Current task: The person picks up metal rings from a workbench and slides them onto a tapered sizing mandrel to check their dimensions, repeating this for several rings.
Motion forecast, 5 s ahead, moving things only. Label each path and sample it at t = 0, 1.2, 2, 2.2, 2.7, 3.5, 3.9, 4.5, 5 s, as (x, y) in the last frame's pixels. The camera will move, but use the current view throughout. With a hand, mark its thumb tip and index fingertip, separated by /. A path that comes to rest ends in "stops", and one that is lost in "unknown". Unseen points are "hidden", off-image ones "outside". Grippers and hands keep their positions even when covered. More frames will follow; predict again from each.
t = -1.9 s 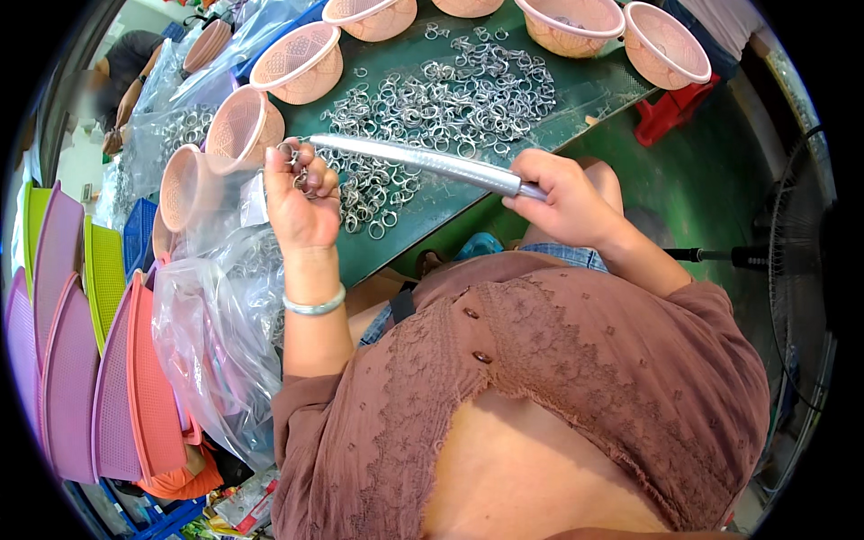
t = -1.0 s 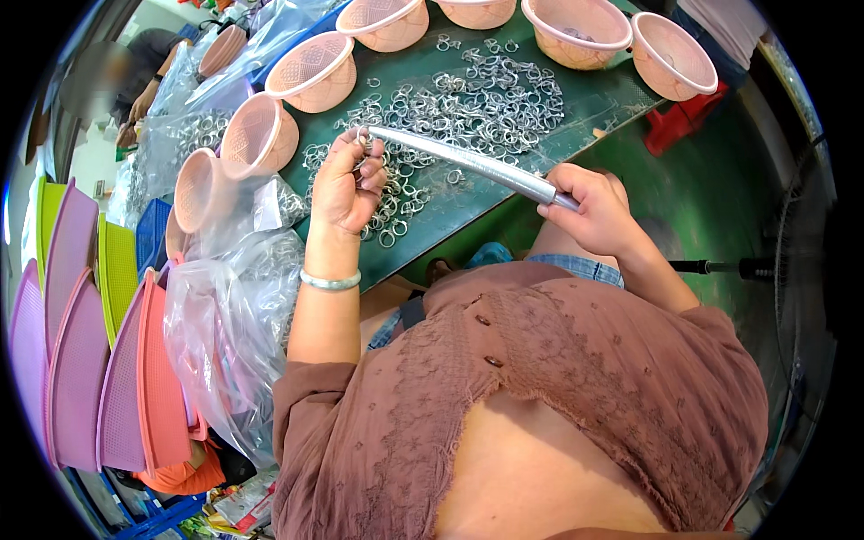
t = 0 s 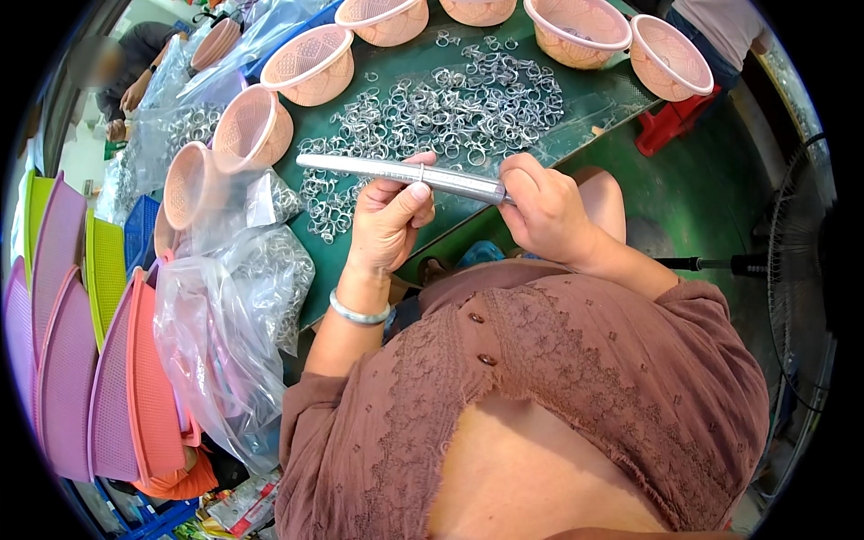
tapered metal ring sizing mandrel: (409, 173) (543, 129) (512, 111) (511, 112) (601, 117) (673, 131) (631, 114) (617, 116) (546, 131)
silver metal ring: hidden (460, 48) (536, 118) (532, 118) (537, 27) hidden hidden hidden hidden
left hand: (422, 186)/(431, 157) (448, 45)/(469, 40) (536, 129)/(546, 101) (530, 127)/(541, 101) outside/(546, 10) (645, 8)/(628, 11) (518, 137)/(525, 112) (532, 93)/(530, 89) (456, 53)/(467, 61)
right hand: (504, 198)/(513, 191) (595, 196)/(605, 184) (598, 176)/(606, 162) (595, 175)/(604, 162) (630, 189)/(638, 184) (665, 202)/(670, 203) (640, 191)/(646, 189) (630, 192)/(636, 190) (593, 195)/(605, 193)

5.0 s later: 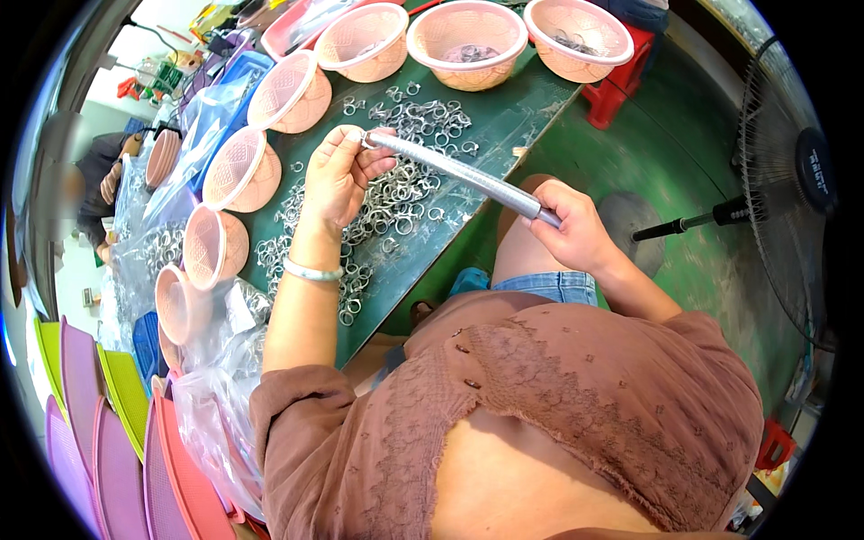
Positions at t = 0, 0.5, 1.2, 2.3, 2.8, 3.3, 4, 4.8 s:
tapered metal ring sizing mandrel: (466, 173) (423, 198) (404, 219) (364, 256) (363, 265) (360, 272) (433, 201) (427, 183)
silver metal ring: (367, 139) (368, 190) (350, 218) (363, 258) (362, 270) (357, 274) (302, 240) hidden
left hand: (352, 130)/(365, 135) (349, 187)/(349, 165) (353, 230)/(352, 194) (368, 275)/(361, 243) (370, 286)/(363, 258) (360, 284)/(349, 262) (291, 231)/(297, 211) (311, 170)/(321, 167)
right hand: (531, 220)/(543, 214) (505, 227)/(510, 219) (494, 236)/(496, 226) (461, 251)/(456, 245) (457, 258)/(454, 250) (452, 271)/(451, 261) (510, 231)/(516, 219) (500, 216)/(510, 207)

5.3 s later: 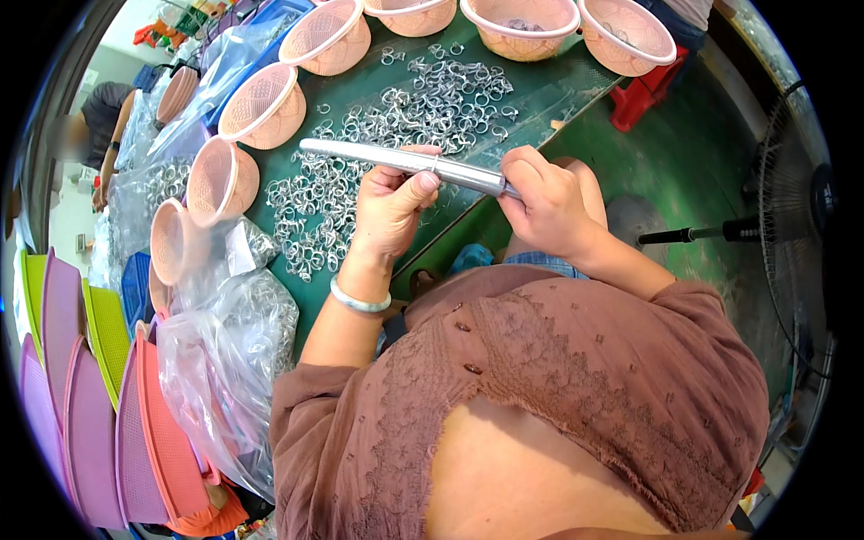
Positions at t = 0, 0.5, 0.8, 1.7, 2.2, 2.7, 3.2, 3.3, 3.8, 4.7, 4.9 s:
tapered metal ring sizing mandrel: (412, 162) (405, 178) (460, 148) (633, 111) (554, 114) (534, 120) (507, 120) (511, 119) (508, 119) (498, 130) (481, 151)
silver metal ring: (436, 166) (430, 181) (399, 119) hidden hidden hidden hidden hidden hidden hidden hidden
left hand: (432, 175)/(433, 150) (436, 194)/(427, 159) (401, 115)/(414, 107) outside (463, 102)/(462, 94) (429, 103)/(422, 101) (398, 143)/(390, 138) (389, 144)/(384, 137) (467, 145)/(454, 136) (395, 107)/(399, 97) (388, 115)/(385, 89)
right hand: (506, 194)/(514, 183) (500, 199)/(509, 190) (540, 198)/(548, 186) (636, 190)/(641, 188) (585, 192)/(588, 186) (569, 193)/(575, 189) (550, 191)/(558, 187) (552, 190)/(560, 186) (551, 189)/(559, 185) (549, 196)/(557, 190) (541, 203)/(552, 196)

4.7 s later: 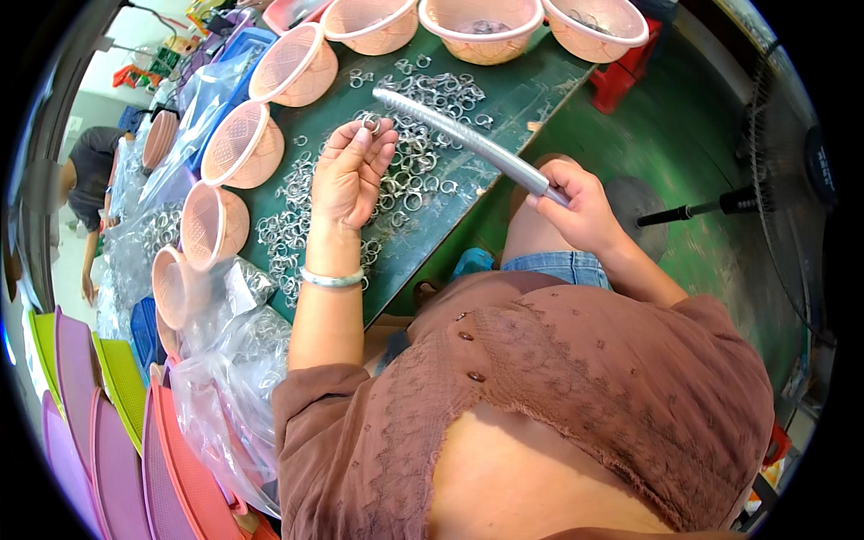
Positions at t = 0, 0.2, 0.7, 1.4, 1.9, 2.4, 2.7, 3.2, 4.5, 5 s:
tapered metal ring sizing mandrel: (474, 140) (458, 165) (418, 180) (416, 192) (407, 191) (467, 141) (498, 110) (499, 110) (437, 136) (422, 149)
silver metal ring: (370, 126) (359, 130) (420, 180) (422, 192) (410, 189) hidden hidden hidden hidden hidden
left hand: (367, 133)/(370, 122) (360, 143)/(354, 116) (422, 196)/(422, 154) (427, 207)/(424, 174) (398, 194)/(396, 170) (339, 114)/(346, 114) (363, 90)/(362, 83) (395, 95)/(394, 84) (432, 139)/(442, 117) (437, 167)/(440, 132)
right hand: (533, 201)/(541, 194) (527, 210)/(536, 201) (517, 205)/(523, 194) (514, 211)/(520, 202) (505, 213)/(513, 200) (532, 194)/(539, 184) (545, 176)/(551, 173) (545, 174)/(551, 170) (517, 179)/(526, 169) (519, 184)/(527, 174)

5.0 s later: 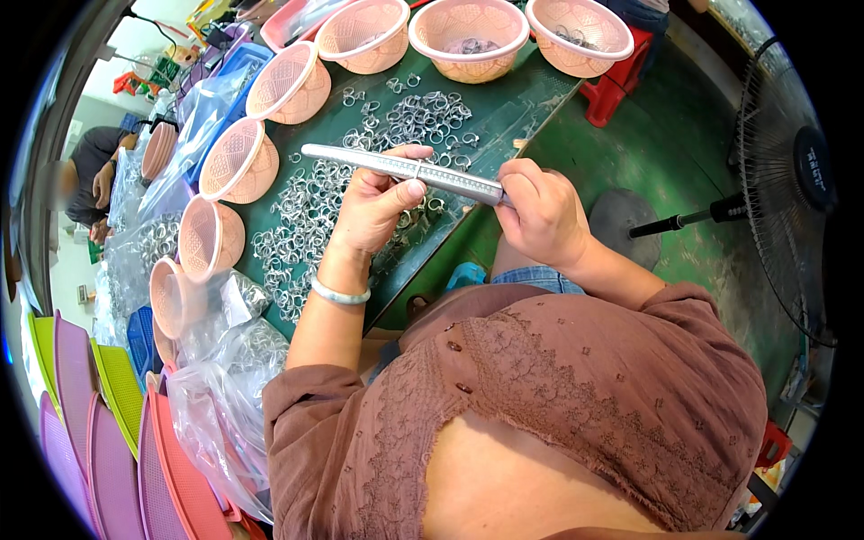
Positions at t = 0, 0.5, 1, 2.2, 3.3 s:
tapered metal ring sizing mandrel: (409, 169) (416, 171) (485, 149) (513, 130) (436, 183)
silver metal ring: hidden hidden hidden (408, 109) (332, 152)
left hand: (423, 187)/(427, 151) (429, 190)/(431, 156) (368, 67)/(378, 73) (405, 119)/(408, 107) (323, 159)/(335, 141)
right hand: (503, 201)/(511, 191) (513, 206)/(519, 197) (540, 207)/(549, 200) (554, 197)/(560, 193) (504, 224)/(514, 217)

